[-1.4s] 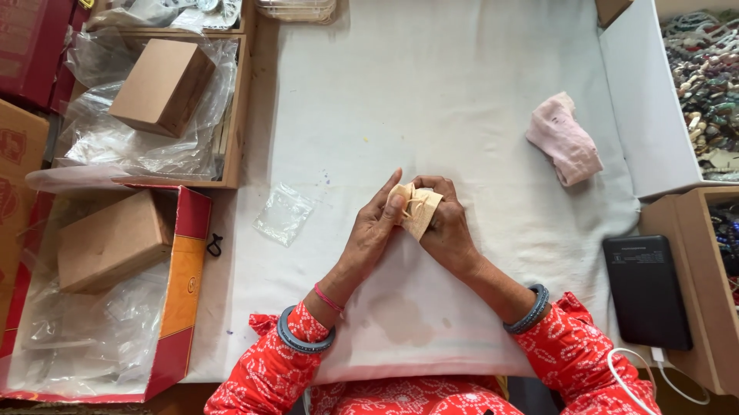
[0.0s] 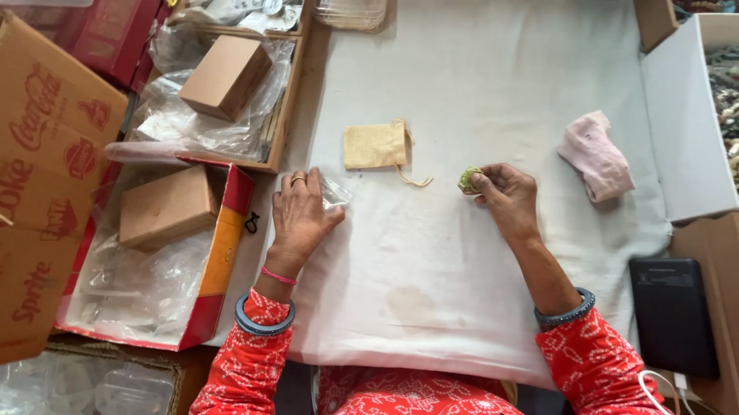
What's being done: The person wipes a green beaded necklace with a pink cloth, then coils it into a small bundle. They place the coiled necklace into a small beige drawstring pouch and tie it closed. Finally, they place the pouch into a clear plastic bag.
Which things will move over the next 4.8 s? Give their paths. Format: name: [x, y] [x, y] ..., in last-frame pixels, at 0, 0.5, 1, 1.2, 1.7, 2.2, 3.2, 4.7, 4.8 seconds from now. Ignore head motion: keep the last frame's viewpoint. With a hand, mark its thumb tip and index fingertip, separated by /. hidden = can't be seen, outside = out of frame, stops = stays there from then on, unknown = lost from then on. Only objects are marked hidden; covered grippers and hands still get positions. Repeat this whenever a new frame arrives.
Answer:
small clear plastic bag: [330, 194] [415, 169] [458, 183] [452, 172] [434, 185] [437, 190] stops
coiled green beaded necklace: [470, 180] [488, 171] [495, 170] stops
left hand: [339, 210]/[314, 171] [403, 173]/[407, 163] [441, 198]/[460, 176] [447, 211]/[457, 174] [440, 187]/[436, 186] [438, 182]/[433, 185] [453, 210]/[442, 155] [431, 189]/[431, 156] [438, 195]/[440, 149]
right hand: [476, 174]/[476, 171] [488, 160]/[497, 148] [467, 176]/[459, 182] [466, 174]/[457, 174] [441, 194]/[439, 184] [449, 188]/[446, 180] [452, 194]/[446, 185] [449, 185]/[456, 181] [451, 186]/[456, 182]

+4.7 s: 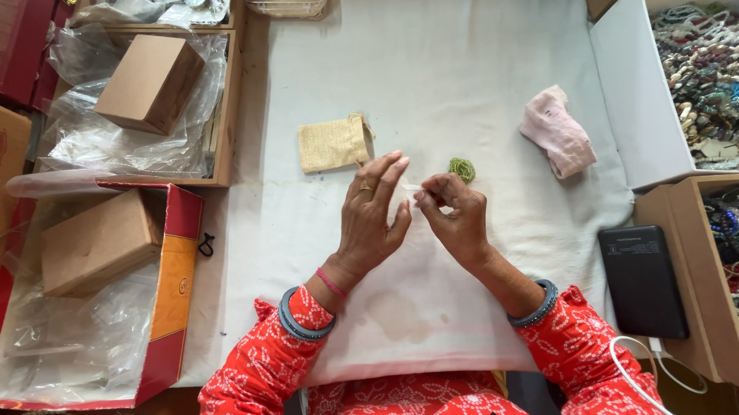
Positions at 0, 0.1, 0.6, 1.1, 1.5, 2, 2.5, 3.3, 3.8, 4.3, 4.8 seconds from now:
beige drawstring pouch: [334, 144] [334, 144] [334, 144] [334, 144] [334, 144] [334, 144] [334, 144] [334, 144] [334, 144] [329, 134] [383, 152]
small clear plastic bag: [410, 196] [411, 201] [412, 200] [411, 200] [413, 203] [411, 201] [410, 201] [407, 203] [415, 207] [445, 170] [434, 171]
coiled green beaded necklace: [461, 169] [461, 169] [461, 169] [459, 171] [455, 183] [453, 184] [424, 195] [405, 204] [415, 215] [436, 174] [422, 169]
left hand: [402, 200]/[399, 165] [410, 206]/[410, 158] [426, 211]/[411, 167] [431, 215]/[411, 170] [432, 218]/[413, 171] [433, 218]/[412, 170] [431, 223]/[414, 178] [429, 218]/[409, 179] [409, 199]/[412, 190] [370, 143]/[343, 134] [398, 162]/[392, 169]
right hand: [420, 191]/[426, 187] [421, 192]/[426, 188] [423, 191]/[430, 189] [464, 165]/[468, 155] [459, 185]/[465, 175] [457, 185]/[454, 173] [429, 200]/[426, 184] [416, 204]/[417, 176] [424, 191]/[421, 177] [444, 163]/[451, 157] [435, 173]/[445, 161]

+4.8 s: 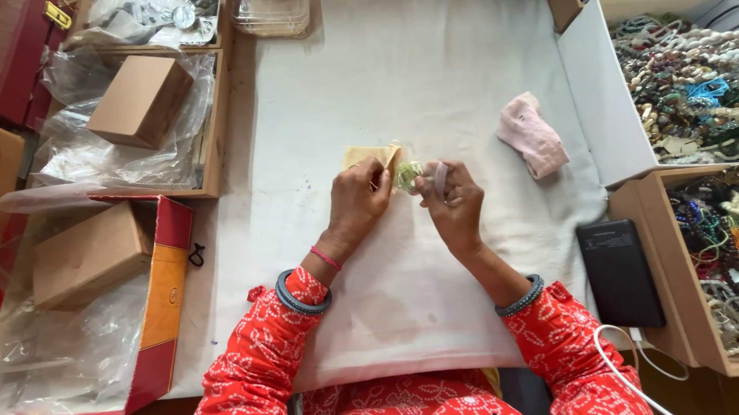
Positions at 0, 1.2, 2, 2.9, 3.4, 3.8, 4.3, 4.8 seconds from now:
beige drawstring pouch: [371, 161] [375, 168] [382, 163] [395, 151] [397, 155] [387, 159] [406, 156] [408, 162]
left hand: [385, 169]/[380, 176] [403, 182]/[398, 180] [406, 184]/[402, 182] [388, 169]/[385, 168] [407, 181]/[401, 169] [405, 182]/[401, 172] [399, 180]/[398, 177] [400, 179]/[396, 180]
right hand: [419, 178]/[429, 166] [413, 180]/[420, 180] [415, 182]/[416, 181] [422, 176]/[427, 176] [417, 179]/[425, 180] [411, 185]/[409, 170] [408, 188]/[408, 163] [413, 185]/[418, 181]

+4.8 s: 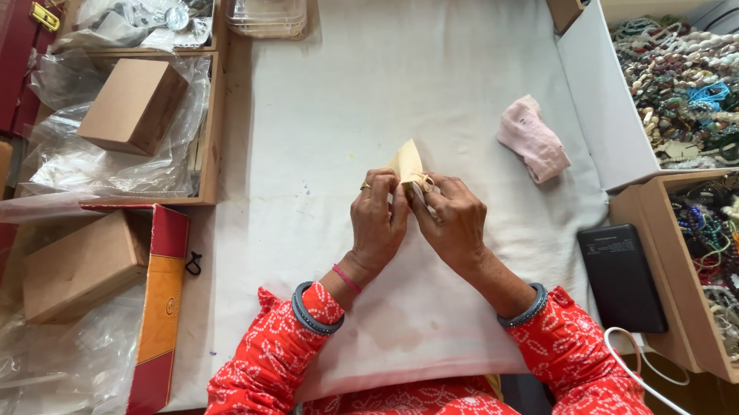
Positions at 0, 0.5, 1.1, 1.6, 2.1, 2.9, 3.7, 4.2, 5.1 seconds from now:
beige drawstring pouch: [408, 166] [391, 165] [402, 187] [400, 205] [400, 215] [392, 216] [396, 174] [383, 172] [394, 174]
small clear plastic bag: [416, 190] [426, 188] [430, 184] [423, 182] [419, 188] [408, 188] hidden hidden hidden
left hand: [400, 184]/[395, 184] [412, 191]/[408, 193] [399, 174]/[390, 161] [401, 174]/[398, 174] [406, 191]/[405, 185] [390, 192]/[406, 181] [413, 188]/[387, 191] [418, 197]/[407, 202] [423, 209]/[412, 217]
right hand: [412, 189]/[417, 185] [419, 189]/[412, 186] [417, 194]/[407, 197] [419, 187]/[407, 186] [420, 193]/[407, 195] [404, 194]/[400, 192] [412, 191]/[409, 179] [413, 195]/[409, 197] [418, 185]/[414, 180]

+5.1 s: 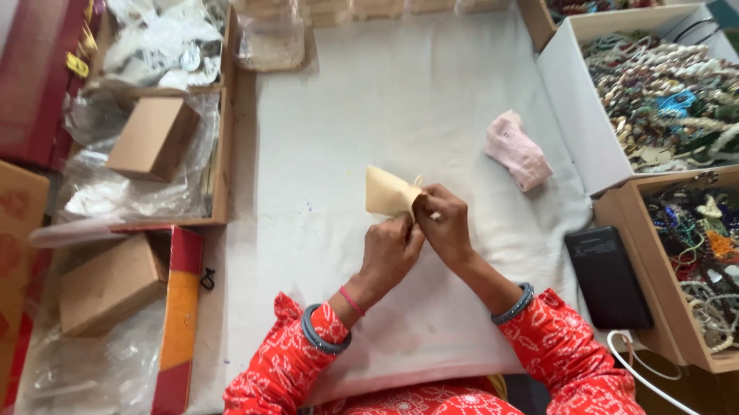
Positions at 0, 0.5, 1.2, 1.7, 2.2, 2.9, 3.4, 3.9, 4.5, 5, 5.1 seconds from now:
beige drawstring pouch: [390, 193] [400, 214] [406, 213] [406, 206] [398, 202] [392, 195] [382, 200] [384, 208] [386, 199] [405, 209] [404, 222]
left hand: [418, 225]/[408, 232] [427, 241]/[419, 250] [387, 200]/[404, 204] [404, 218]/[405, 205] [396, 216]/[400, 208] [400, 218]/[404, 214] [395, 215]/[395, 208] [403, 218]/[419, 216] [408, 220]/[425, 225] [389, 206]/[381, 203] [389, 205]/[384, 197]
right hand: [413, 202]/[410, 197] [415, 216]/[410, 210] [412, 214]/[411, 204] [426, 205]/[416, 199] [413, 209]/[409, 203] [410, 207]/[412, 193] [400, 216]/[400, 191] [405, 219]/[399, 207] [416, 202]/[406, 187] [426, 204]/[418, 188] [422, 212]/[413, 197]

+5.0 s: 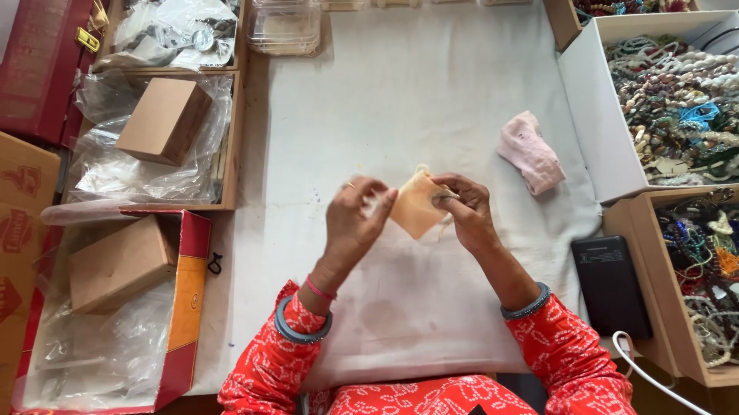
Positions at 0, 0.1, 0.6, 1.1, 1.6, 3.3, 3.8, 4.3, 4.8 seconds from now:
beige drawstring pouch: [418, 204] [416, 217] [402, 211] [424, 204] [424, 204] [424, 204] [421, 209] [457, 153] [457, 153]
small clear plastic box: hidden hidden hidden hidden hidden hidden hidden [317, 249] [407, 203]
left hand: [402, 200]/[394, 196] [402, 199]/[397, 190] [395, 195]/[379, 211] [383, 193]/[380, 182] [340, 272]/[333, 244] outside outside [310, 215]/[309, 195] [416, 213]/[388, 160]
right hand: [439, 200]/[432, 183] [435, 208]/[427, 192] [422, 196]/[424, 198] [466, 169]/[482, 142] [404, 203]/[405, 165] [410, 193]/[411, 169] [422, 189]/[442, 159] [477, 175]/[496, 145] [510, 159]/[523, 131]

